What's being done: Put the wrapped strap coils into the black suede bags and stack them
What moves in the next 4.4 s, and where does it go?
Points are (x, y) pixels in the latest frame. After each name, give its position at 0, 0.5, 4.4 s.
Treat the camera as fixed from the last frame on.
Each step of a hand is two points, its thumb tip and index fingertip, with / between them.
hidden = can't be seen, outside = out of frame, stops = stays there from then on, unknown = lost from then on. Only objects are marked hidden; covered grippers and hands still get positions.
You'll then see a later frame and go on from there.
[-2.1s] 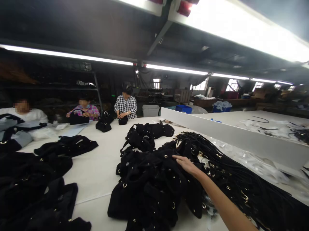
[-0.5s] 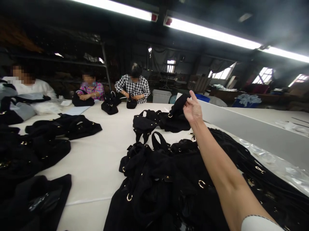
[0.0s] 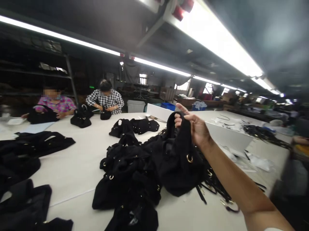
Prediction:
black suede bag with gold rings: (177, 159) outside outside
right hand: (185, 118)/(179, 105) outside outside

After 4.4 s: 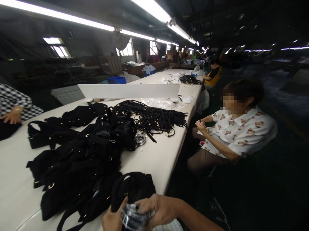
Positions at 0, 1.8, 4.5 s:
black suede bag with gold rings: (133, 191) (122, 199) (126, 213)
plastic-wrapped strap coil: (135, 217) hidden (131, 205)
left hand: (126, 200)/(124, 204) (119, 220)/(118, 205) (116, 212)/(115, 212)

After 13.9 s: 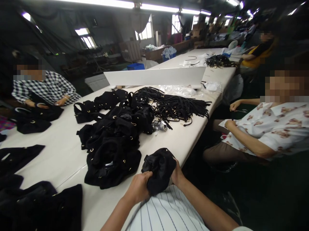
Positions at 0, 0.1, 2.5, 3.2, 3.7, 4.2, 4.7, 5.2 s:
black suede bag with gold rings: (159, 170) (158, 171) (173, 153) (158, 165) (149, 172) (148, 170) (149, 171) (150, 171)
plastic-wrapped strap coil: (161, 126) (161, 126) (161, 126) (161, 126) (161, 126) (160, 126) (162, 138) (175, 170)
left hand: (149, 186)/(151, 185) (148, 187)/(149, 187) (160, 163)/(156, 157) unknown

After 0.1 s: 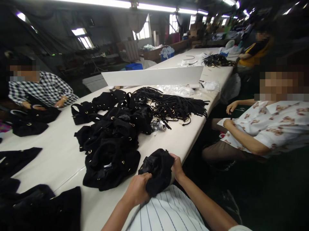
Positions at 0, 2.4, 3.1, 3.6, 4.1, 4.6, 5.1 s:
black suede bag with gold rings: (157, 171) (172, 153) (157, 165) (149, 172) (147, 170) (149, 171) (150, 171)
plastic-wrapped strap coil: (160, 126) (160, 126) (160, 126) (160, 126) (159, 126) (161, 137) (174, 169)
left hand: (147, 187)/(149, 187) (159, 163)/(155, 156) unknown

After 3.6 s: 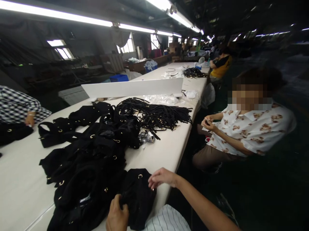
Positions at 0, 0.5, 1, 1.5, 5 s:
plastic-wrapped strap coil: (148, 137) (147, 138) (150, 150) (164, 188) hidden
left hand: (121, 202)/(121, 196) (119, 205)/(119, 195) (120, 204)/(120, 193) (125, 201)/(124, 196) (131, 205)/(127, 202)
right hand: (153, 180)/(149, 182) (150, 146)/(149, 139) (153, 155)/(152, 154) (161, 186)/(166, 190) (154, 197)/(155, 182)

